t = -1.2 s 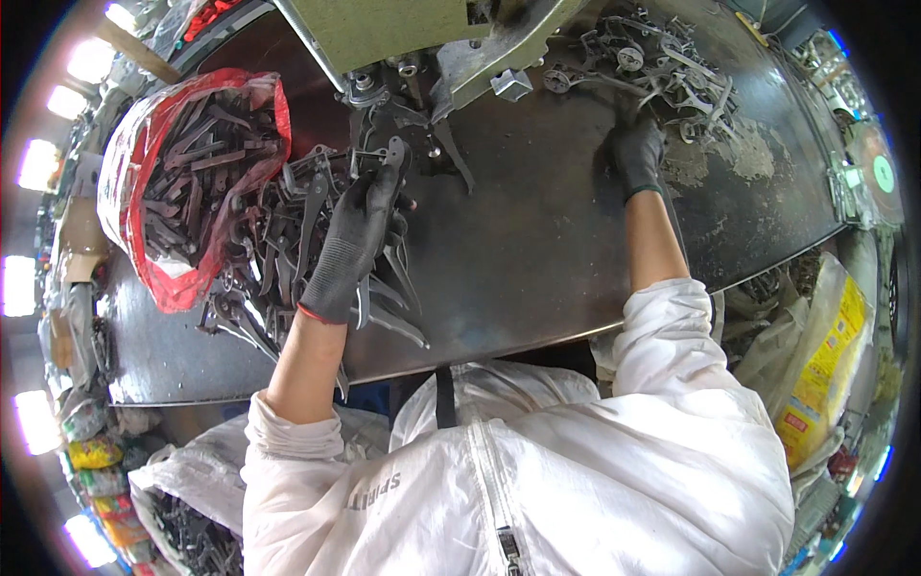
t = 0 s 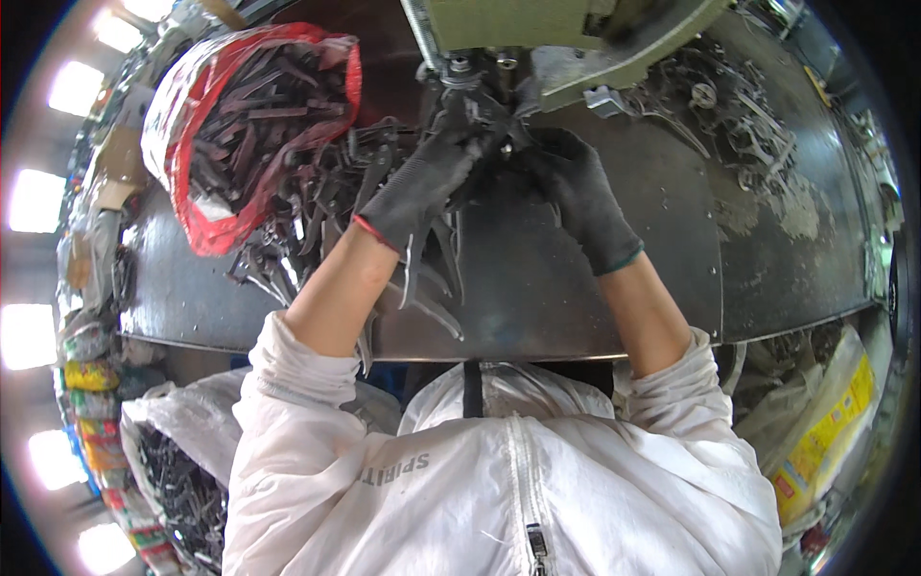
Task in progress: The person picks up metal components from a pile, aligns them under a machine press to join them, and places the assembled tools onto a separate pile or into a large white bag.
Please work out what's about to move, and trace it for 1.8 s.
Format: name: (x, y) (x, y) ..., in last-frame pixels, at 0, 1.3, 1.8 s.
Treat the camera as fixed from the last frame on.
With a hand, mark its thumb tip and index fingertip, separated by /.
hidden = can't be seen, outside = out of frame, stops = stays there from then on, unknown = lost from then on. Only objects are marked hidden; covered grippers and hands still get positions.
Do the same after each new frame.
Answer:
metal shear handle with curved jaw: (436, 180) (492, 171) (523, 145)
metal shear handle with curved jaw: (530, 150) (535, 187) (670, 100)
metal shear handle with curved jaw: hidden (434, 215) (452, 172)
left hand: (492, 137)/(498, 144) (378, 155)/(391, 146) (474, 169)/(472, 173)
right hand: (526, 160)/(523, 144) (523, 175)/(519, 167) (655, 123)/(656, 108)

